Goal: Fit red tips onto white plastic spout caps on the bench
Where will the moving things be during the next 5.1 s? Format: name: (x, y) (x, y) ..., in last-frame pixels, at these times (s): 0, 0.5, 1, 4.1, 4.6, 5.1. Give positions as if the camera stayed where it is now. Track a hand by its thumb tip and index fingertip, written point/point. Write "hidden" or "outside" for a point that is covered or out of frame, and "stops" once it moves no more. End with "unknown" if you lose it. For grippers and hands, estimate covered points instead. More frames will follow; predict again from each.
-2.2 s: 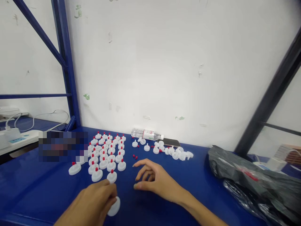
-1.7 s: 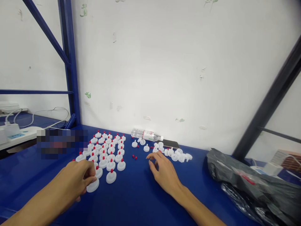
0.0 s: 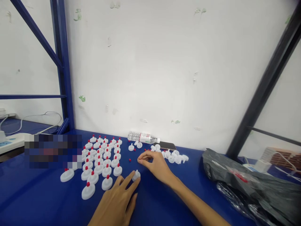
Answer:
white spout cap: (136, 176) (136, 177) (135, 178) (81, 184) stops
white spout cap: hidden hidden hidden (154, 153) (131, 186) (131, 196)
small red tip: (138, 161) (136, 170) (137, 169) (80, 177) stops
left hand: (132, 192)/(141, 179) (133, 192)/(141, 178) (132, 186)/(137, 172) (98, 179)/(97, 170) (123, 184)/(127, 190) (126, 189)/(133, 196)
right hand: (138, 161)/(137, 161) (137, 171)/(134, 172) (134, 176)/(136, 172) (155, 153)/(155, 151) (135, 178)/(130, 173) (160, 154)/(160, 157)

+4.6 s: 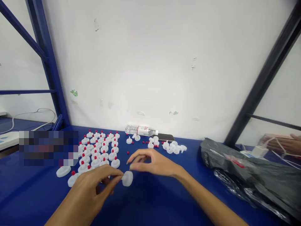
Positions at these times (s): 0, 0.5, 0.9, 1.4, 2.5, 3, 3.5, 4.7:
white spout cap: (127, 178) (128, 187) (128, 188) (133, 180) (135, 191) hidden hidden hidden
left hand: (119, 177)/(123, 182) (123, 181)/(131, 187) (127, 190)/(130, 177) (132, 182)/(131, 165) (130, 184)/(133, 191) unknown
right hand: (130, 170)/(126, 166) (158, 146)/(158, 148) (159, 147)/(158, 150) (132, 169)/(131, 167) (138, 197)/(135, 182) (138, 186)/(133, 180) (144, 148)/(144, 155) (139, 149)/(141, 138)

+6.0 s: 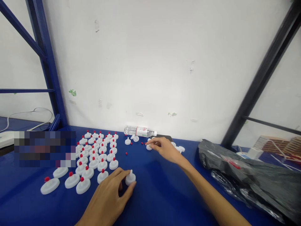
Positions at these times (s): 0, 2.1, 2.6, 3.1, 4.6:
white spout cap: (131, 179) (111, 196) (106, 192) (102, 189) (100, 190)
small red tip: (146, 144) hidden hidden (101, 183) (100, 183)
left hand: (132, 180)/(133, 174) (111, 184)/(115, 194) unknown
right hand: (151, 146)/(146, 146) (137, 157)/(134, 155) (148, 151)/(145, 152) (153, 147)/(149, 144) (130, 158)/(130, 156)

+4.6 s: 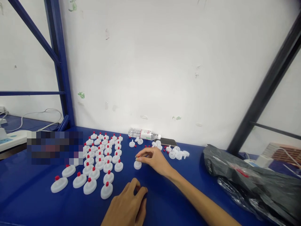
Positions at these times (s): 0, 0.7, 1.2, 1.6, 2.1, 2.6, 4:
white spout cap: (138, 164) (140, 161) (149, 147) (128, 188) (121, 201) (119, 182) (118, 181)
small red tip: (136, 158) (139, 156) (150, 142) hidden hidden hidden (119, 175)
left hand: (137, 197)/(146, 196) (138, 196)/(146, 195) (138, 196)/(148, 190) (125, 184)/(135, 165) (114, 191)/(122, 202) (114, 174)/(120, 179) (136, 192)/(141, 189)
right hand: (136, 160)/(136, 159) (138, 158)/(138, 160) (150, 142)/(150, 142) (125, 183)/(124, 165) (122, 207)/(116, 177) (159, 148)/(155, 144) (138, 157)/(137, 154)

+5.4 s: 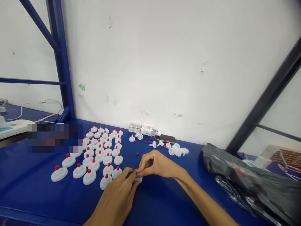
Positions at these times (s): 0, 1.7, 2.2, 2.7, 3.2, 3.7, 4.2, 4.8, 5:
white spout cap: (138, 179) (71, 185) stops
white spout cap: hidden hidden (172, 151) (158, 151) (140, 178) (148, 187) (145, 182) (142, 180) (142, 180)
small red tip: (137, 173) hidden hidden hidden (68, 177) stops
small red tip: hidden (134, 149) (134, 149) (134, 149) (134, 149) (134, 149) (141, 157) (139, 169) (139, 168)
left hand: (134, 179)/(140, 175) (68, 174)/(66, 179) unknown
right hand: (137, 179)/(138, 175) (157, 140)/(156, 148) (167, 149)/(173, 149) (153, 146)/(158, 151) (142, 180)/(140, 167) (137, 150)/(138, 149) (140, 155)/(140, 158) (141, 171)/(138, 170) (141, 170)/(137, 168)

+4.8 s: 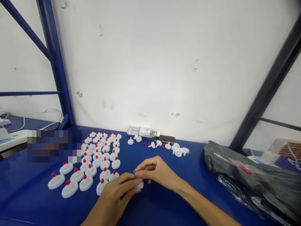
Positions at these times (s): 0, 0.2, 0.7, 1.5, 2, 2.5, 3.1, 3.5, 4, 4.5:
white spout cap: (140, 185) (139, 184) (139, 171) (113, 173) stops
white spout cap: hidden hidden hidden hidden (151, 146) (132, 178) (137, 189) (136, 187) (135, 185) (131, 178)
small red tip: (135, 173) (135, 172) (137, 164) (113, 166) stops
small red tip: hidden hidden hidden hidden hidden hidden hidden hidden (141, 153) (136, 169)
left hand: (143, 188)/(146, 185) (142, 186)/(144, 181) (143, 205)/(150, 198) (108, 194)/(120, 179) unknown
right hand: (136, 175)/(134, 174) (136, 174)/(134, 172) (136, 166)/(136, 167) (112, 165)/(112, 157) (151, 146)/(149, 145) (133, 170)/(128, 162) (147, 150)/(145, 141) (151, 156)/(143, 155) (143, 153)/(139, 154) (137, 172)/(130, 164)

